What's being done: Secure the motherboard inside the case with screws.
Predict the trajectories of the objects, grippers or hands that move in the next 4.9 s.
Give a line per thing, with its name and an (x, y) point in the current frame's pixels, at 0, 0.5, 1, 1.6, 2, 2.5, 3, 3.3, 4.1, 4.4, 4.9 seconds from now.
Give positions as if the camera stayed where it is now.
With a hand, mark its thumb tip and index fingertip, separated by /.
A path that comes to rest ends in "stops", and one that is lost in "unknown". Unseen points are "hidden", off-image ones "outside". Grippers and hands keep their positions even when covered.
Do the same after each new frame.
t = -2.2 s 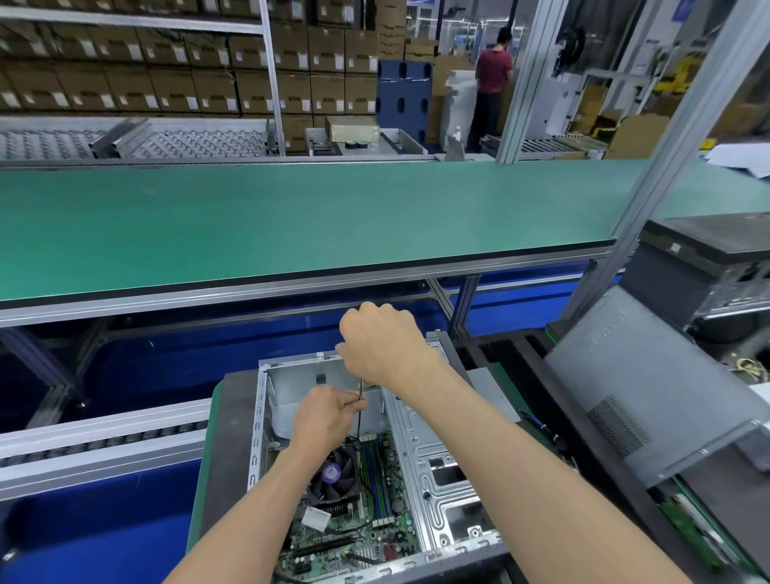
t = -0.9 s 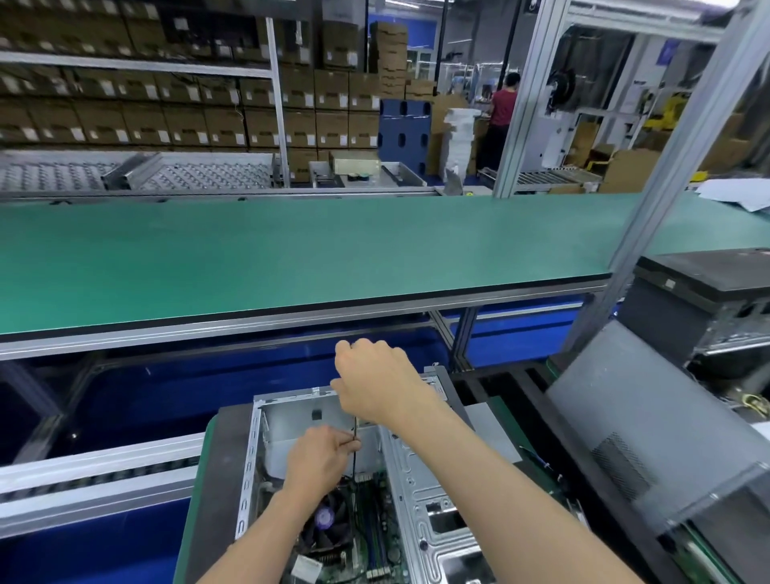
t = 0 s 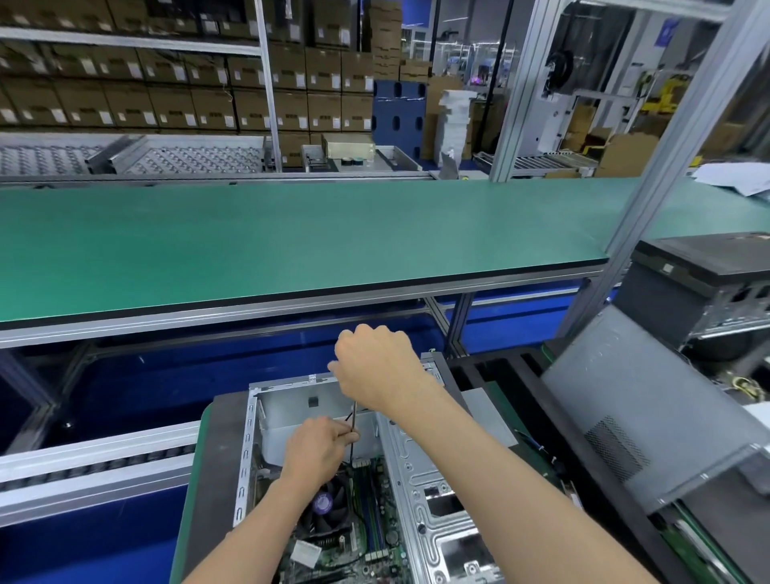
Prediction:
left hand: (353, 426)/(351, 434) (349, 427)/(347, 437) (354, 429)/(356, 433) (354, 433)/(355, 438) (353, 433)/(350, 445) (351, 435)/(348, 448) (364, 397)/(360, 416) (364, 400)/(367, 401) (355, 416)/(354, 420) (359, 422)/(357, 425) (324, 459)/(345, 457)
right hand: (335, 357)/(348, 352) (345, 378)/(339, 356) (339, 355)/(350, 353) (336, 356)/(349, 352) (338, 356)/(350, 351) (341, 366)/(341, 349) (331, 352)/(345, 347) (334, 347)/(346, 344) (340, 371)/(338, 354) (336, 356)/(348, 345) (340, 350)/(349, 343)

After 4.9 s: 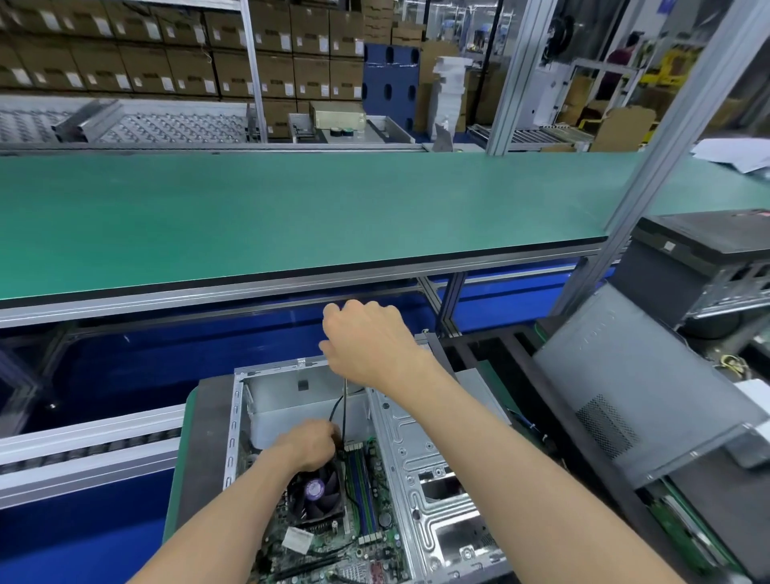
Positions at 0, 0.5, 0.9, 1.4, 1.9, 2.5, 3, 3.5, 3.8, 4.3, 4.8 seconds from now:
orange-handled screwdriver: (345, 383) (346, 385) (346, 385) (349, 380) (348, 386) (353, 384) (344, 391) (348, 388) (348, 386) (340, 392) (341, 401)
left hand: (315, 444)/(336, 440) (321, 435)/(338, 427) (321, 437)/(336, 428) (323, 439)/(340, 438) (353, 398)/(358, 394) (351, 393)/(356, 407) (344, 397)/(350, 412) (346, 402)/(351, 417) (344, 402)/(351, 417) (339, 403)/(346, 419) (339, 407)/(345, 422)
right hand: (330, 335)/(340, 328) (327, 343)/(337, 327) (338, 348)/(336, 330) (333, 331)/(347, 327) (334, 346)/(342, 336) (331, 337)/(353, 332) (337, 354)/(335, 342) (332, 338)/(341, 339) (327, 335)/(342, 336) (327, 355)/(330, 339) (331, 360)/(331, 340)

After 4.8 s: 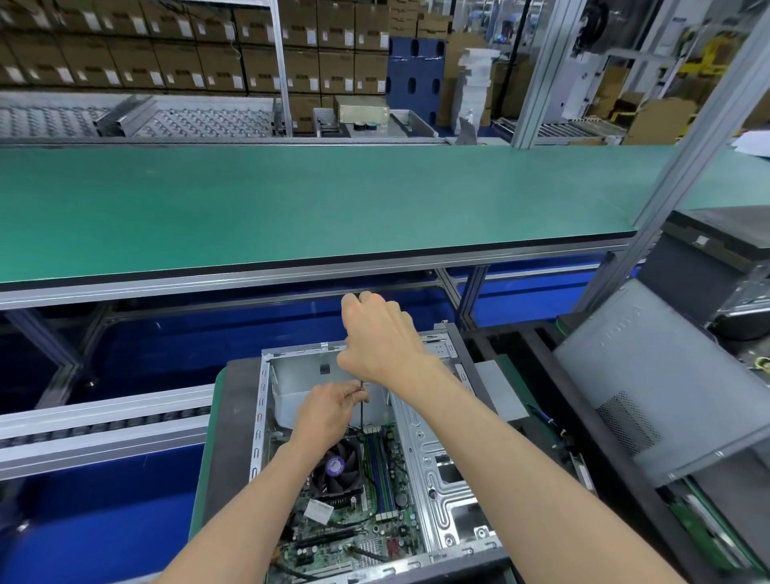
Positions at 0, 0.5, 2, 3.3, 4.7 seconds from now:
orange-handled screwdriver: (362, 382) (364, 358) (356, 329) (374, 302) (397, 289)
small metal screw: hidden hidden hidden (329, 414) (329, 388)
left hand: (359, 389)/(365, 404) (363, 388)/(368, 400) (349, 408)/(352, 418) (330, 432)/(344, 387) (327, 390)/(335, 389)
right hand: (355, 340)/(355, 321) (348, 351)/(367, 357) (348, 325)/(356, 349) (357, 317)/(354, 344) (374, 301)/(366, 329)

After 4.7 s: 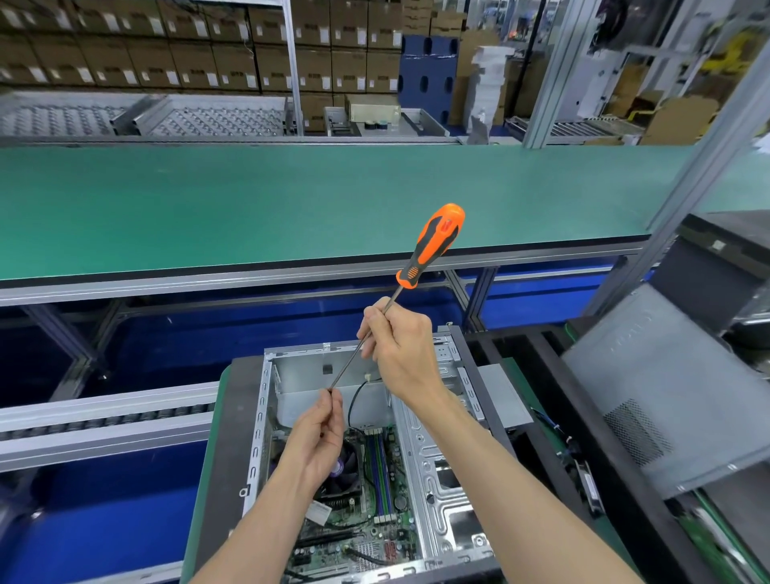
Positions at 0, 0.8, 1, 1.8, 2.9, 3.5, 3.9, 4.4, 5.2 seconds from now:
orange-handled screwdriver: (397, 293) (402, 294) (401, 295) (401, 287) (418, 309) (340, 299) (301, 330) (311, 322) (296, 340)
left hand: (327, 392)/(336, 391) (316, 381)/(328, 380) (318, 377)/(328, 377) (262, 419)/(257, 418) (316, 353)/(318, 358) (326, 365)/(331, 358) (295, 376)/(293, 372) (283, 449)/(287, 442) (319, 465)/(319, 466)
right hand: (374, 305)/(365, 333) (376, 305)/(365, 331) (373, 307)/(364, 331) (379, 300)/(371, 328) (397, 320)/(388, 346) (323, 318)/(325, 342) (287, 300)/(306, 300) (302, 294)/(323, 299) (285, 319)/(303, 319)

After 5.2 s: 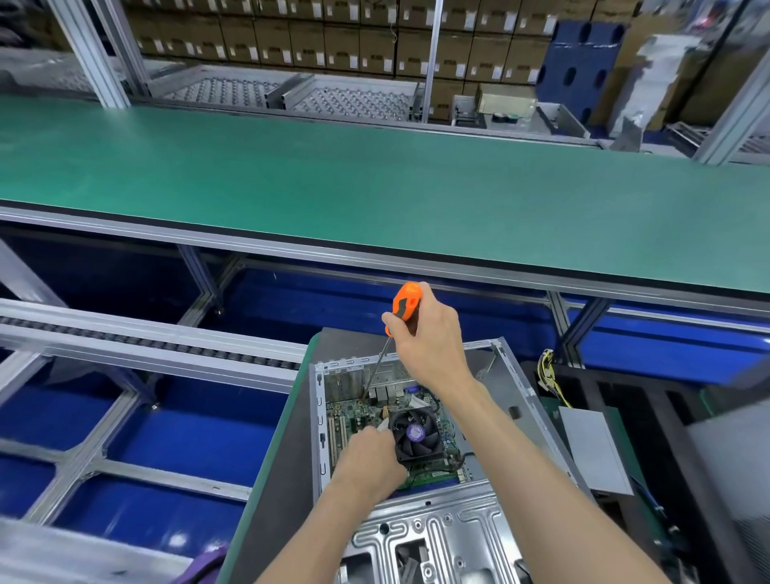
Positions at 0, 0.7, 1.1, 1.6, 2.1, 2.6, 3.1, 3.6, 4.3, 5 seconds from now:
orange-handled screwdriver: (391, 334) (373, 331) (365, 340) stops
left hand: (382, 459)/(382, 461) (372, 453)/(377, 459) (371, 429)/(378, 443) (370, 428)/(369, 428) (372, 432)/(379, 435) stops
right hand: (385, 310)/(403, 314) (373, 315)/(372, 299) (361, 313)/(366, 306) (346, 299)/(358, 303) (349, 314)/(348, 298) (352, 295)/(363, 296) (346, 317)/(350, 301) (352, 305)/(357, 297) stops

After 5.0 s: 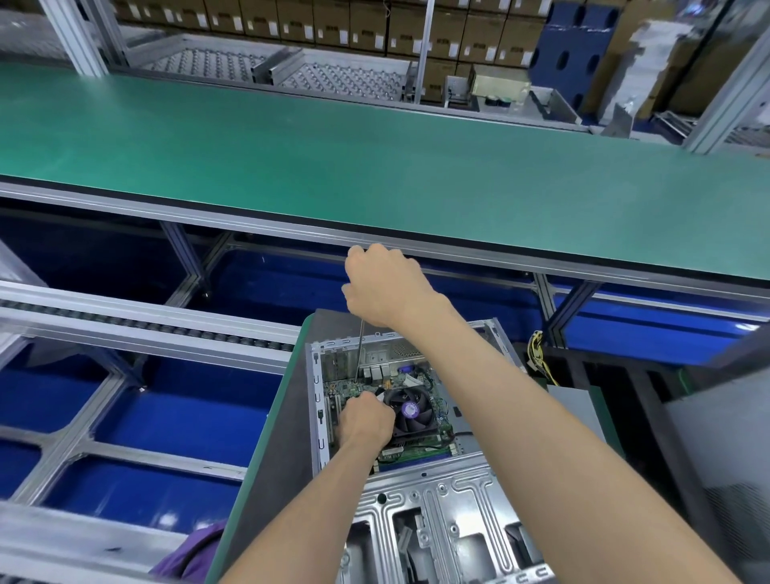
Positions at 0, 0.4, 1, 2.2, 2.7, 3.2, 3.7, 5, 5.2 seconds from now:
right hand: (354, 280)/(361, 271) (358, 272)/(365, 270) (355, 295)/(352, 277) (351, 278)/(357, 271) (343, 276)/(360, 267) (356, 296)/(352, 282) (353, 275)/(368, 273) (357, 291)/(361, 272) (357, 277)/(368, 270)

